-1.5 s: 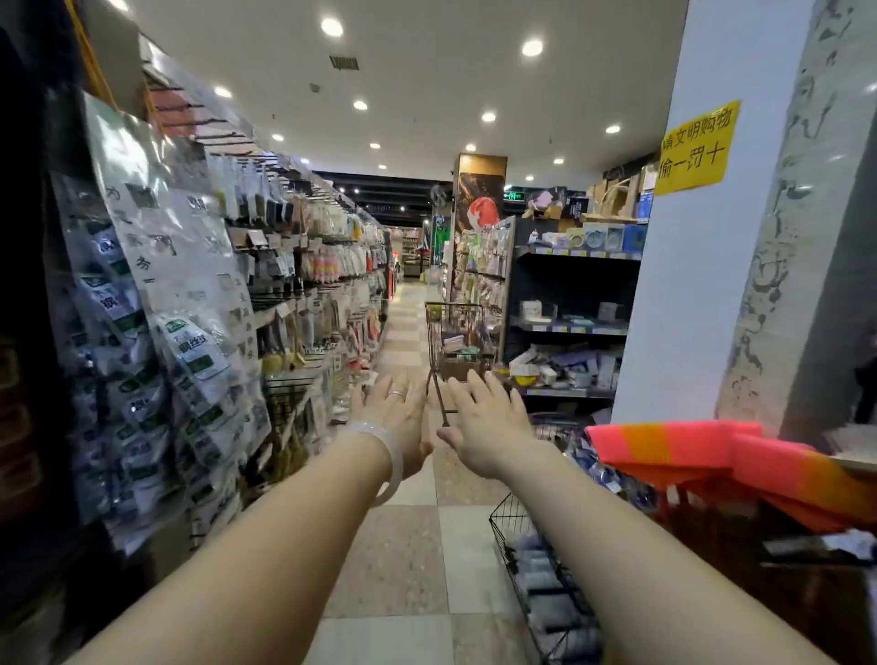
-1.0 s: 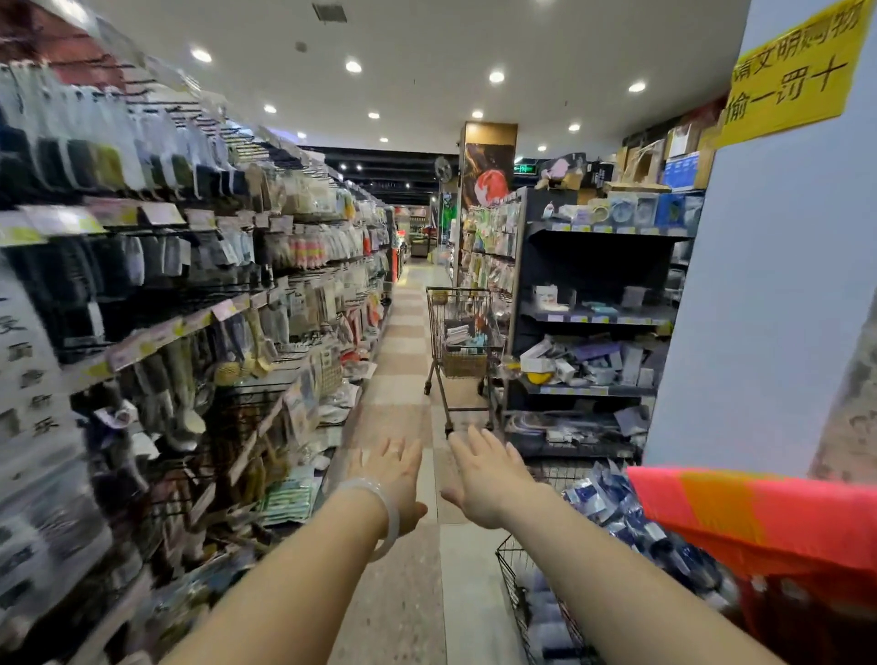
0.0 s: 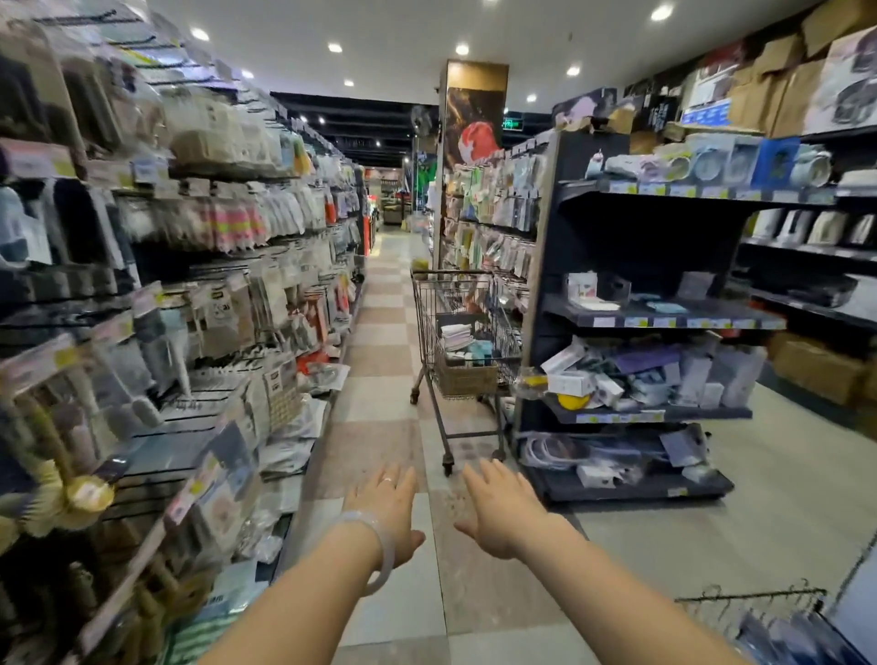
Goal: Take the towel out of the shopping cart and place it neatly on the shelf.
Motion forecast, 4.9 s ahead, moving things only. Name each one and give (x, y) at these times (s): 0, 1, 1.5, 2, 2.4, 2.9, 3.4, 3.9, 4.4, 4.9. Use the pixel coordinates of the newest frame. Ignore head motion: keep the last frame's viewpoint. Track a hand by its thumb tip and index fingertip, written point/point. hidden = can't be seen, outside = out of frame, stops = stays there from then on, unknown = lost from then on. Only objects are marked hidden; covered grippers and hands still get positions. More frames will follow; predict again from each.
pale pink towel with blue mushroom: (456, 330) (456, 330) (456, 330) (456, 330) (456, 330) (456, 325) (451, 311) (445, 319) (448, 307) (458, 290)
mint green towel with pink animal: hidden hidden hidden hidden hidden hidden hidden (463, 341) (465, 316) (479, 288)
left hand: (424, 521)/(413, 457) (440, 311)/(438, 296) (445, 309)/(441, 298) (454, 311)/(448, 306) (453, 322)/(448, 322) (450, 322)/(445, 324) (442, 308)/(441, 310) (435, 314)/(434, 315) (439, 303)/(439, 305) (449, 288)/(449, 288)
right hand: (453, 512)/(460, 455) (453, 315)/(459, 301) (456, 311)/(459, 303) (461, 312)/(464, 310) (456, 321)/(462, 327) (461, 324)/(464, 319) (461, 310)/(462, 313) (458, 329)/(465, 335) (462, 309)/(463, 311) (478, 286)/(479, 283)

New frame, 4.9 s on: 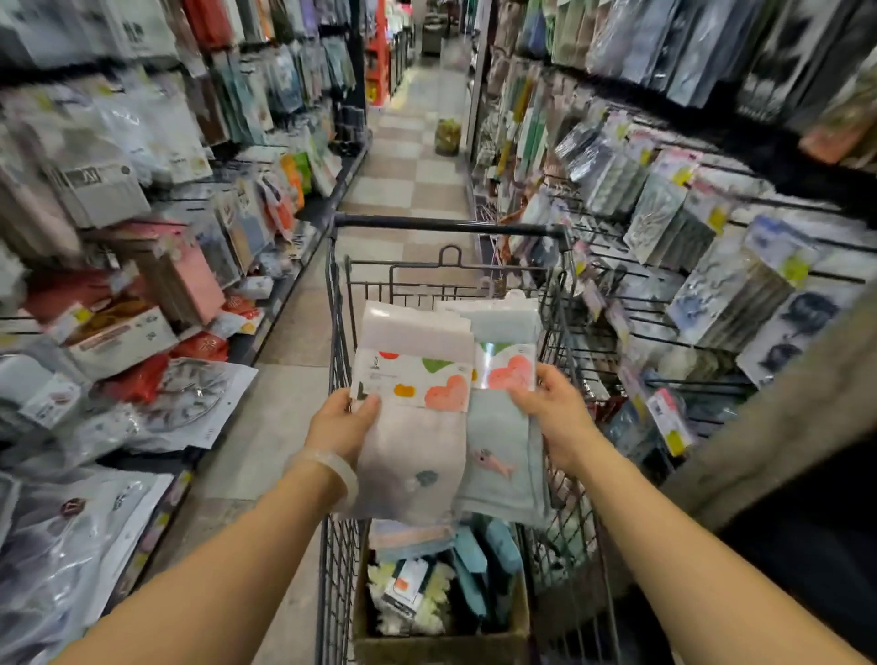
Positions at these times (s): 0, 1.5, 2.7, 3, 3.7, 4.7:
pale pink towel with blue mushroom: (408, 418) outside outside outside outside outside
mint green towel with pink animal: (503, 415) hidden hidden outside hidden hidden

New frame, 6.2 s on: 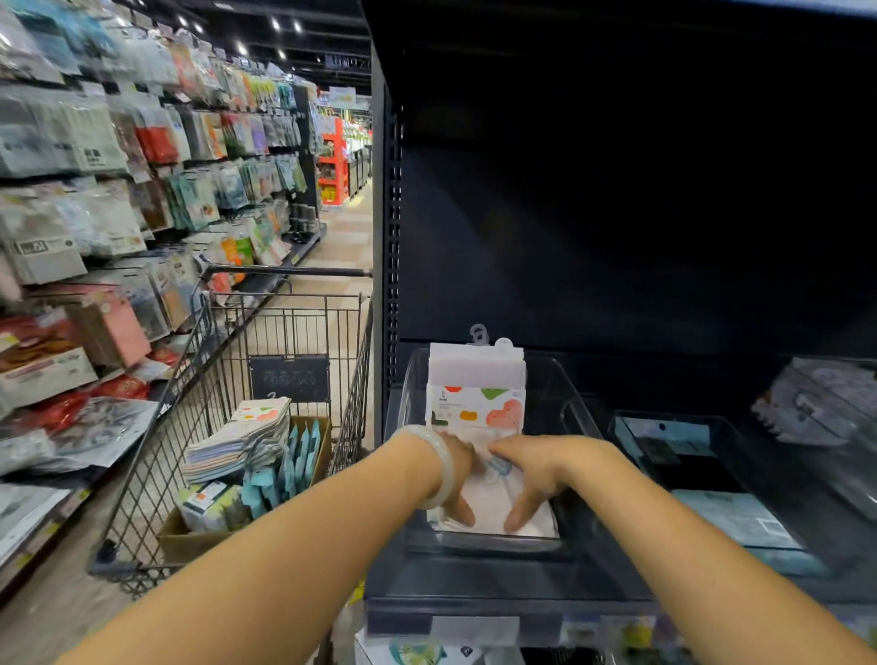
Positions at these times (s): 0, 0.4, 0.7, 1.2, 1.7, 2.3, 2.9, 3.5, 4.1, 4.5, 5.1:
pale pink towel with blue mushroom: (241, 429) (241, 429) (241, 429) (241, 429) (241, 429) (241, 429) (237, 428) (228, 407) (212, 412) (201, 382) (113, 403)
lavender towel with pink mushroom: hidden hidden hidden hidden hidden hidden hidden (270, 393) (262, 426) (254, 388) (221, 419)
left hand: (477, 514)/(477, 451) (462, 459)/(475, 398) (305, 369)/(316, 301) (141, 431)/(148, 395) (192, 402)/(194, 390) (226, 416)/(221, 419) (235, 425)/(230, 427) (221, 398)/(223, 401) (205, 402)/(210, 399) (189, 385)/(194, 381) (112, 389)/(134, 379)
right hand: (503, 526)/(485, 441) (472, 459)/(467, 403) (305, 368)/(326, 297) (189, 429)/(212, 385) (246, 411)/(256, 398) (264, 417)/(275, 423) (255, 421)/(265, 426) (266, 400)/(263, 406) (261, 413)/(268, 413) (251, 371)/(255, 368) (216, 378)/(231, 369)

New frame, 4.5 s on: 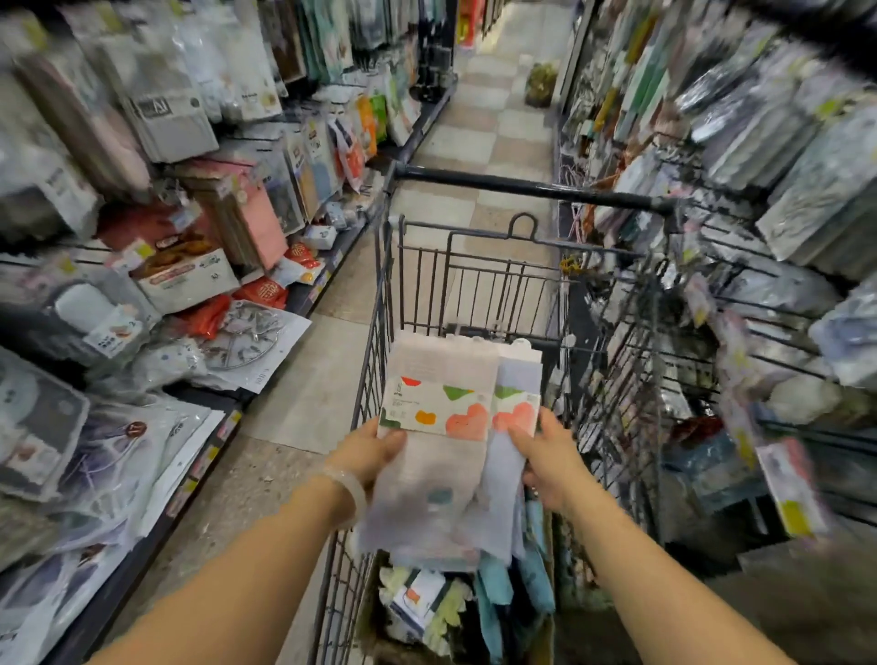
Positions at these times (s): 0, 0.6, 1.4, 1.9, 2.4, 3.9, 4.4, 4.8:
pale pink towel with blue mushroom: (432, 446) outside hidden hidden hidden hidden hidden hidden
lavender towel with pink mushroom: (506, 452) outside hidden outside hidden hidden hidden hidden
left hand: (404, 435)/(411, 428) outside unknown
right hand: (502, 420)/(506, 411) outside unknown

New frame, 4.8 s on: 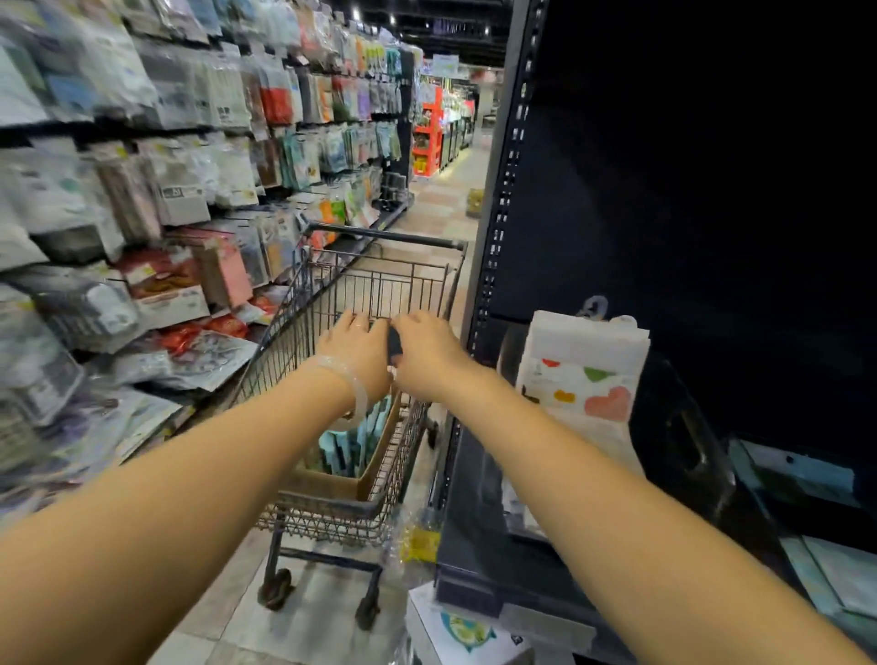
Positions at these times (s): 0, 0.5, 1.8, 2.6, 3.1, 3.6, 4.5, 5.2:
peach pink towel with round patch: (323, 388) (323, 388) (323, 388) (319, 386) (301, 381) (303, 377) (247, 337) (355, 329)
light blue towel with gray mushroom: hidden hidden hidden hidden (346, 408) (346, 405) (308, 348) (443, 363)
left hand: (387, 368)/(379, 326) (255, 387)/(261, 349) (307, 377)/(305, 375) (315, 372)/(309, 378) (302, 356)/(303, 365) (296, 360)/(299, 361) (242, 321)/(244, 321) (346, 298)/(365, 303)
right hand: (390, 360)/(391, 327) (297, 388)/(311, 359) (343, 376)/(347, 379) (340, 366)/(341, 368) (350, 372)/(353, 380) (343, 369)/(349, 370) (303, 323)/(306, 317) (455, 293)/(473, 295)

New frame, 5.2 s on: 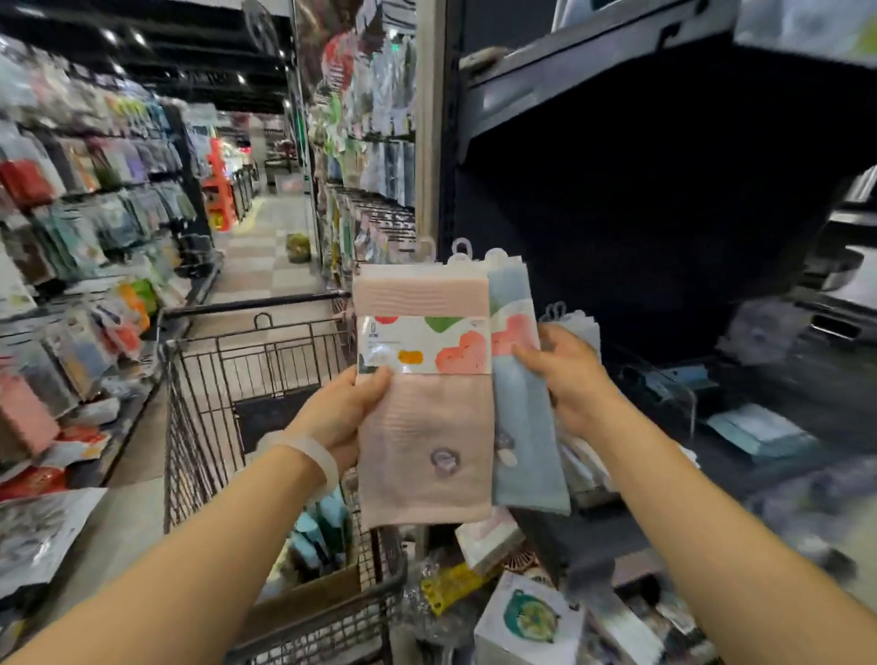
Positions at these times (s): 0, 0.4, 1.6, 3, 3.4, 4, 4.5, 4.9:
peach pink towel with round patch: (425, 394) (528, 348) (614, 379) (611, 400) hidden hidden hidden hidden
light blue towel with gray mushroom: (522, 391) (648, 362) (656, 481) (656, 481) hidden hidden hidden hidden
left hand: (395, 369)/(408, 369) (477, 314)/(500, 316) (560, 341)/(561, 339) (368, 468)/(345, 437) (238, 536)/(223, 509) (222, 511)/(217, 494) (245, 475)/(245, 475) (249, 488)/(243, 493)
right hand: (502, 331)/(504, 329) (643, 302)/(608, 304) (626, 367)/(616, 355) (407, 448)/(393, 409) (283, 523)/(284, 488) (254, 495)/(260, 472) (286, 461)/(292, 452) (272, 489)/(287, 487)

